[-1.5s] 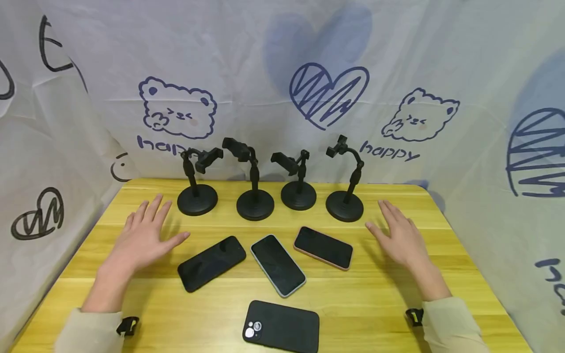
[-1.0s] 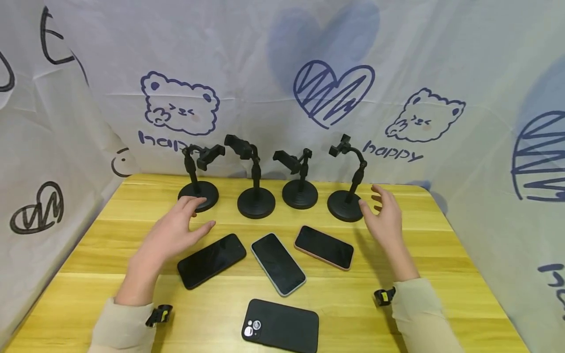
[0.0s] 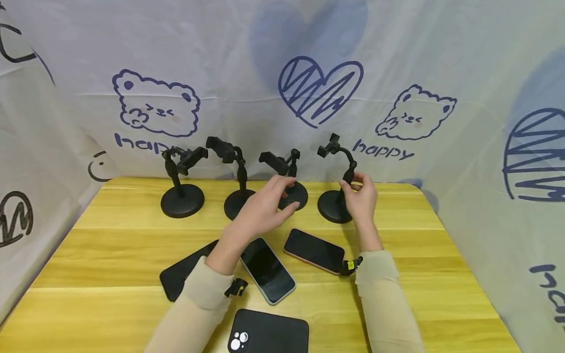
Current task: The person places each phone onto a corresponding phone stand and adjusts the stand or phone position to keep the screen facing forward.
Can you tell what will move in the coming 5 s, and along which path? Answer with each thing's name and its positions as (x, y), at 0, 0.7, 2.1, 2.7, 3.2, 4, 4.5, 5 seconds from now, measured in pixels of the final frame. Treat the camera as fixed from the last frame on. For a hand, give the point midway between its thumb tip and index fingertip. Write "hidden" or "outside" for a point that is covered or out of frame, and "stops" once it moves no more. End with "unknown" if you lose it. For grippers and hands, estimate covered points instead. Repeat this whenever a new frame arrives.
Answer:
black phone stand with round base: (346, 183) (346, 184) (342, 186) (337, 190) (336, 190) (331, 192) stops
left hand: (295, 191) (320, 154) (326, 173) (323, 172) (318, 162) (317, 172) (322, 181) (326, 182)
right hand: (342, 177) (342, 178) (339, 181) (336, 181) (336, 182) (340, 183) (354, 176) (349, 184)

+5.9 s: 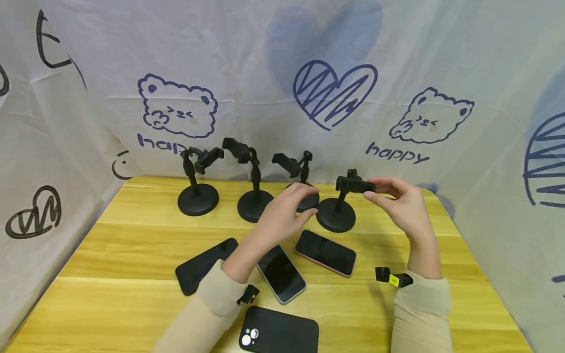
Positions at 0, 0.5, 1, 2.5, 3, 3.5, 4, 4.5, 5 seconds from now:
phone with light blue case: (281, 273) (281, 273) (285, 272) (290, 264) (296, 231) (281, 196) (275, 197) (277, 204) (286, 203)
black phone stand with round base: (342, 198) (342, 199) (342, 198) (343, 198) (343, 197) (341, 198) (352, 186) stops
left hand: (314, 200) (289, 221) (277, 255) (279, 254) (284, 227) (278, 195) (276, 193) (281, 197) (287, 200)
right hand: (360, 186) (360, 186) (361, 186) (361, 186) (360, 186) (360, 186) (364, 182) (337, 185) (313, 197)

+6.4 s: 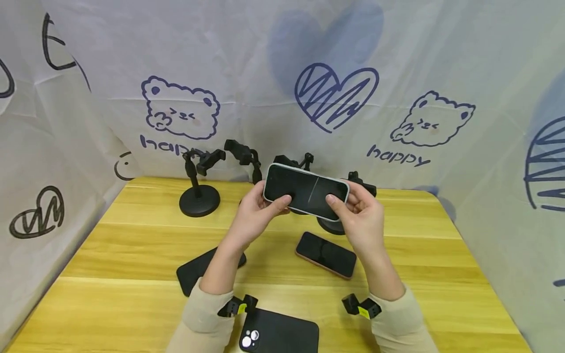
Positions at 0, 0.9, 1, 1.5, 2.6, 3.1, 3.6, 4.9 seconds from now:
phone with light blue case: (306, 192) (303, 196) (302, 199) (305, 208) (312, 190) (311, 197) (308, 203) (395, 166)
left hand: (284, 190) (280, 194) (281, 196) (289, 202) (299, 201) (293, 202) (290, 202) (329, 183)
right hand: (327, 190) (319, 196) (316, 201) (310, 207) (316, 193) (317, 195) (310, 202) (396, 169)

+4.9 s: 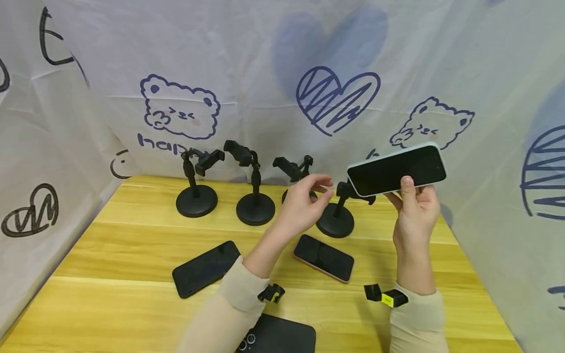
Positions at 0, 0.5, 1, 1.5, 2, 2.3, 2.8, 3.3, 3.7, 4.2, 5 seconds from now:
phone with light blue case: (395, 171) (387, 173) (382, 174) (382, 173) (382, 173) (383, 173) (381, 174) (380, 174) (379, 177) (374, 178) (372, 175)
right hand: (396, 173) (388, 174) (381, 174) (368, 176) (370, 178) (370, 179) (368, 179) (365, 182) (364, 185) (362, 184) (380, 165)

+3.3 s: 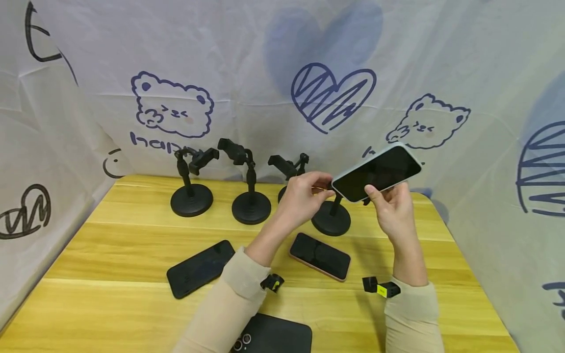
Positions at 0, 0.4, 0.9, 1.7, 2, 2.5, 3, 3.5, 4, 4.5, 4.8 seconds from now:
phone with light blue case: (376, 173) (375, 175) (370, 177) (368, 173) (368, 173) (360, 177) (360, 176) (360, 178) (358, 181) (356, 184) (353, 186)
black phone stand with round base: (335, 205) (335, 205) (335, 206) (335, 206) (335, 205) (334, 210) (333, 210) (333, 210) (333, 215) stops
right hand: (361, 180) (361, 183) (358, 182) (376, 164) (375, 165) (368, 166) (367, 166) (364, 169) (361, 172) (361, 175) (357, 179)

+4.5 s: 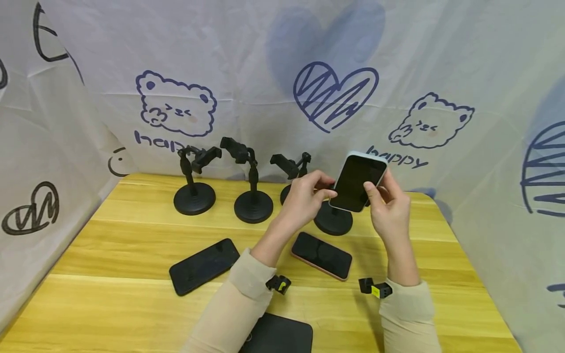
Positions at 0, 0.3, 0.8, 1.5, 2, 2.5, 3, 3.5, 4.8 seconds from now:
black phone stand with round base: (298, 172) (298, 172) (298, 172) (298, 172) (298, 172) (298, 172) (305, 183) (303, 184) (289, 188)
left hand: (331, 187) (330, 186) (330, 186) (332, 185) (297, 168) (283, 156) (277, 156) (275, 160) (281, 180)

